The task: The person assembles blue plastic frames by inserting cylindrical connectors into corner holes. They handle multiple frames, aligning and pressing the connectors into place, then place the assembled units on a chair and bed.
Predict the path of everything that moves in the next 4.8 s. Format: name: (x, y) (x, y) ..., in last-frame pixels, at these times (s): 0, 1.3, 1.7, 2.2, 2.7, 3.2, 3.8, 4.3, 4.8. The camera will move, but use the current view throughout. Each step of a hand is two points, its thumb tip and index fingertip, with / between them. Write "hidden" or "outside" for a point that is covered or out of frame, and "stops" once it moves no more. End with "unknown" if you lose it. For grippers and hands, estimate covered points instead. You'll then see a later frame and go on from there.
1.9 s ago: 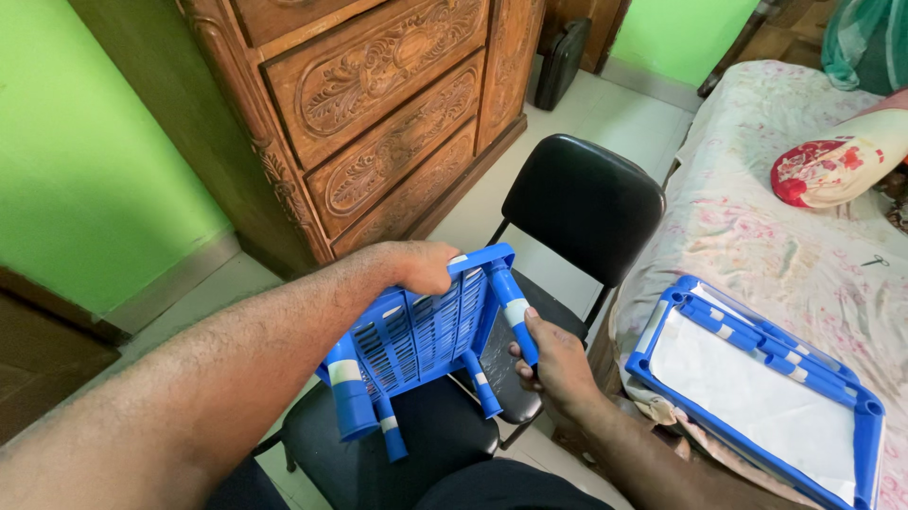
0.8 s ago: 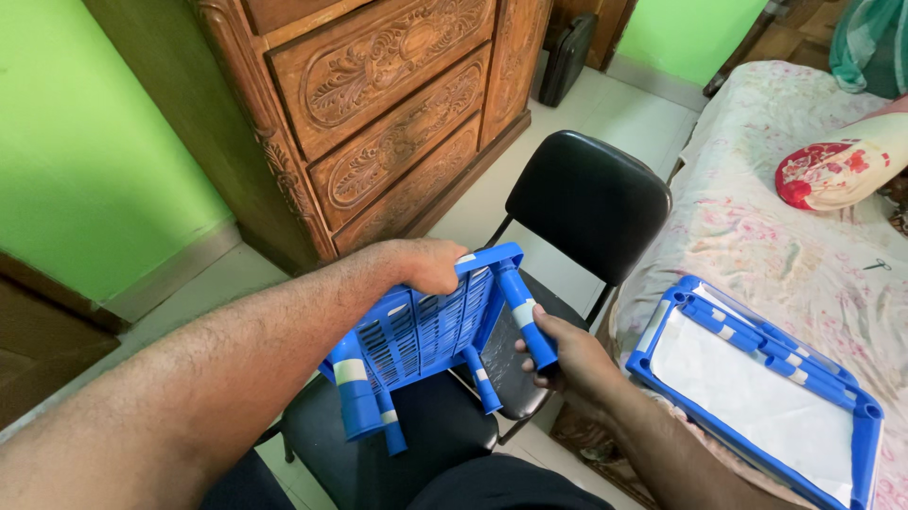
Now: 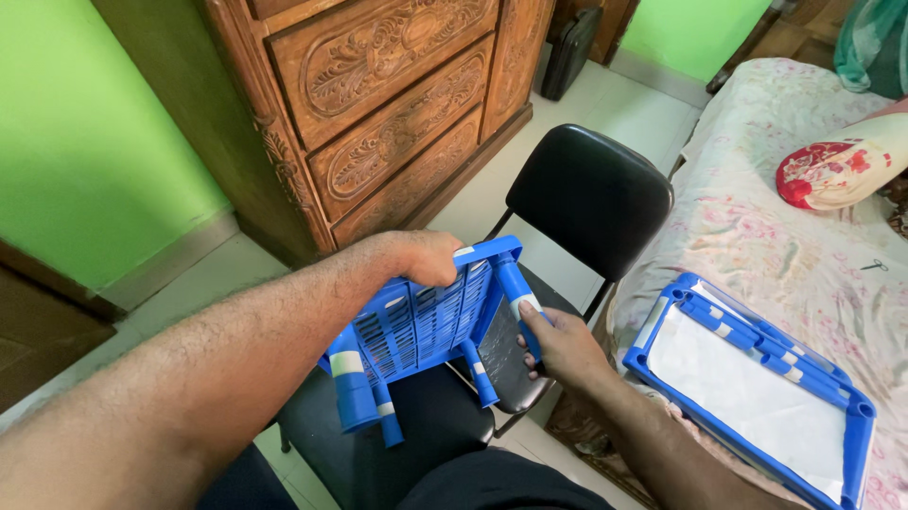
right hand: (522, 307)/(520, 327) (507, 303)/(516, 328) (503, 310)/(513, 331) (537, 297)/(521, 322) (510, 308)/(536, 321) (535, 289)/(505, 310) (535, 290)/(511, 314) (533, 303)/(535, 301) (539, 293)/(519, 311)

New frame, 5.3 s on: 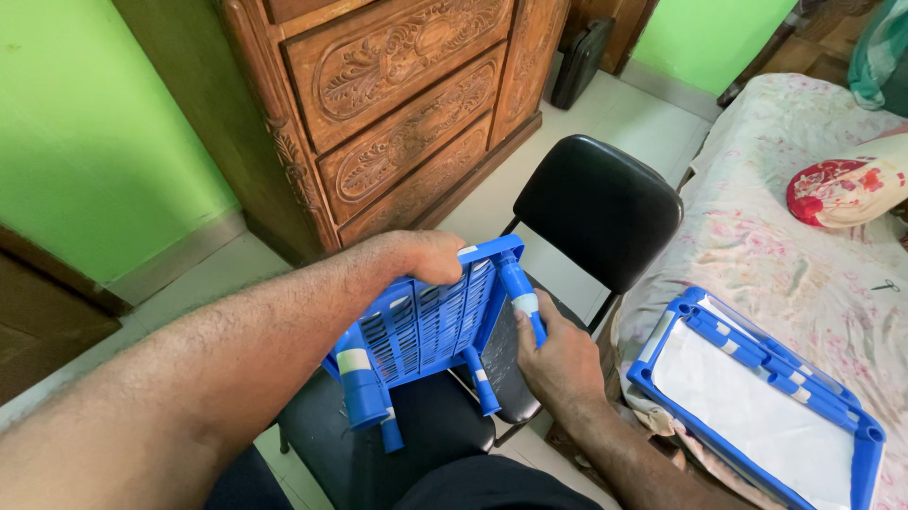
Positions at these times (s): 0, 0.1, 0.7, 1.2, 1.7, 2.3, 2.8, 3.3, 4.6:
blue flared plastic leg: (525, 303) (524, 303) (525, 305) (531, 302) (536, 306) (538, 319) (536, 327) (537, 323) (544, 325)
left hand: (457, 276)/(465, 276) (458, 278)/(467, 277) (454, 276)/(463, 277) (455, 278)/(471, 279) (460, 283)/(467, 282) (466, 300)/(481, 299) (469, 302)/(481, 296) (462, 294)/(476, 292) (469, 300)/(475, 300)
right hand: (520, 320)/(531, 299) (520, 310)/(526, 294) (518, 329)/(539, 302) (530, 309)/(526, 299) (526, 304)/(544, 331) (530, 312)/(530, 336) (526, 310)/(524, 338) (547, 293)/(527, 319) (515, 337)/(529, 347)

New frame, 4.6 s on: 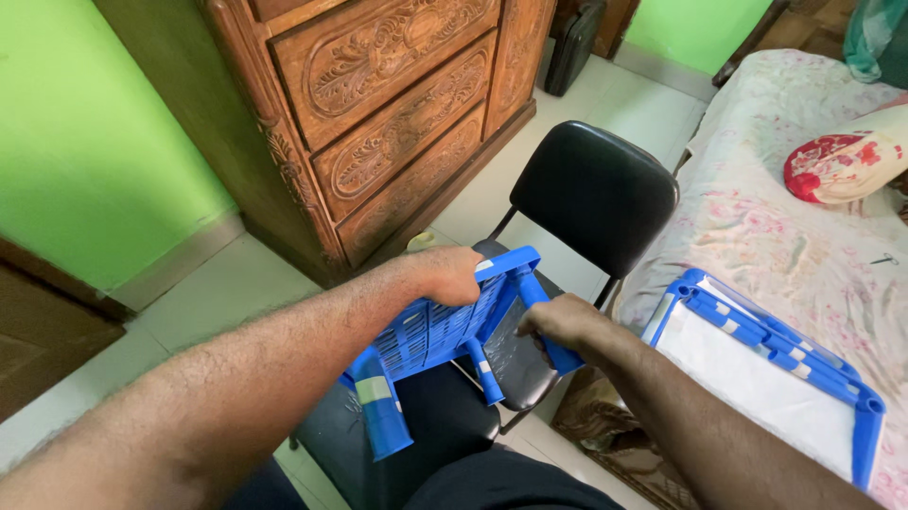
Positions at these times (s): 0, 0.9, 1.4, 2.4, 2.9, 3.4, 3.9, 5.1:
blue flared plastic leg: (543, 315) (533, 301) (531, 298) (531, 296) (529, 296) (536, 303) (535, 303) (541, 321)
left hand: (468, 293)/(474, 292) (461, 276)/(467, 274) (462, 278)/(469, 275) (460, 273)/(469, 272) (458, 276)/(465, 274) (468, 283)/(480, 280) (463, 279)/(472, 279) (470, 295)/(478, 292)
right hand: (515, 327)/(529, 337) (555, 310)/(542, 326) (561, 317)/(536, 320) (523, 293)/(528, 323) (512, 297)/(534, 304) (522, 295)/(524, 315) (526, 301)/(529, 316) (517, 346)/(555, 349)

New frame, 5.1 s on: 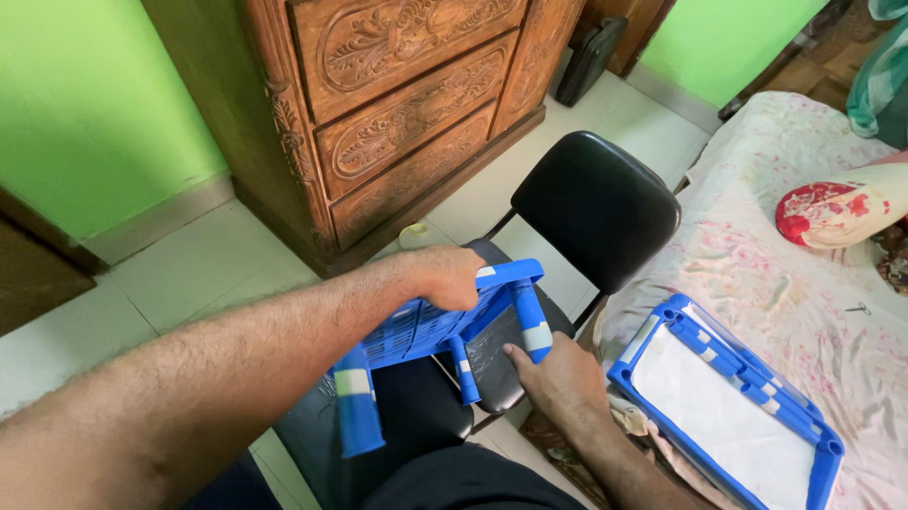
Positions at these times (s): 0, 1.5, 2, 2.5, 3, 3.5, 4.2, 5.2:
left hand: (467, 297)/(474, 295) (473, 315)/(481, 303) (464, 301)/(471, 298) (465, 308)/(471, 294) (464, 308)/(470, 290) (466, 315)/(474, 302) (473, 315)/(480, 305) (458, 303)/(476, 297)
right hand: (509, 354)/(544, 361) (529, 363)/(538, 378) (507, 343)/(531, 355) (526, 350)/(547, 348) (523, 348)/(531, 358) (519, 358)/(533, 366) (520, 366)/(541, 374) (531, 348)/(519, 373)

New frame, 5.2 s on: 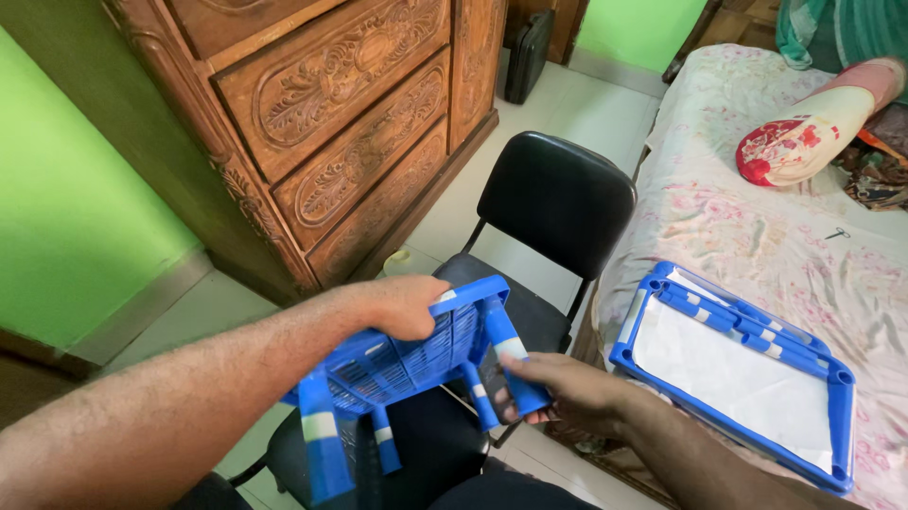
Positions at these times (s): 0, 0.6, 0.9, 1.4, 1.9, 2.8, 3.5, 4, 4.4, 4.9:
blue plastic rack tray with white liner: (404, 354) (435, 294) (425, 282) (468, 318) (459, 344) (432, 359) (423, 364) (420, 355) stops
blue flared plastic leg: (511, 353) (527, 344) (514, 380) (447, 452) hidden hidden hidden hidden hidden hidden
left hand: (430, 326)/(448, 315) (453, 302)/(479, 286) (447, 315)/(484, 295) (399, 381)/(447, 357) (368, 411)/(363, 409) (362, 426)/(328, 446) (366, 407)/(290, 427) (417, 433)/(358, 379) (387, 453)/(352, 375) (391, 453)/(355, 375)
right hand: (507, 355)/(504, 381) (493, 355)/(512, 370) (542, 318)/(503, 338) (510, 327)/(506, 327) (467, 385)/(458, 390) (480, 363)/(501, 373) (481, 361)/(503, 314) (472, 344)/(477, 296) (494, 340)/(456, 280) (496, 342)/(459, 287)

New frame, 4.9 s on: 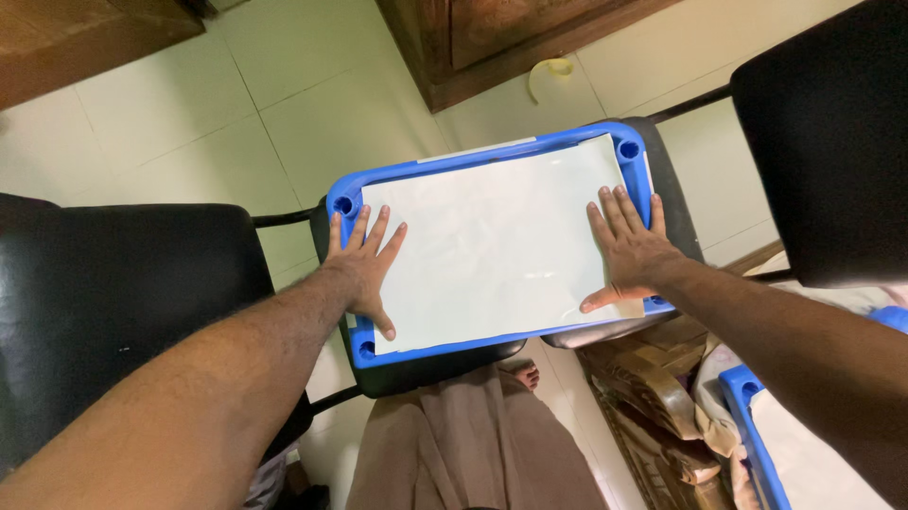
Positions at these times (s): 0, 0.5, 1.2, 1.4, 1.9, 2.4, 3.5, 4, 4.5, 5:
pair of blue taped tubes: (875, 423) (875, 423) (875, 423) (875, 423) (875, 423) (875, 423) (875, 423) (875, 423) (875, 423) (852, 445)
left hand: (383, 347)/(400, 229) (417, 280)/(320, 231) (413, 292)/(318, 225) (411, 271)/(304, 229) (628, 343)/(584, 244) outside outside outside (860, 453)/(895, 418) (848, 454)/(878, 429)
right hand: (584, 313)/(595, 208) (575, 274)/(638, 190) (569, 272)/(625, 193) (585, 260)/(672, 213) (756, 481)/(892, 471) outside outside outside outside outside

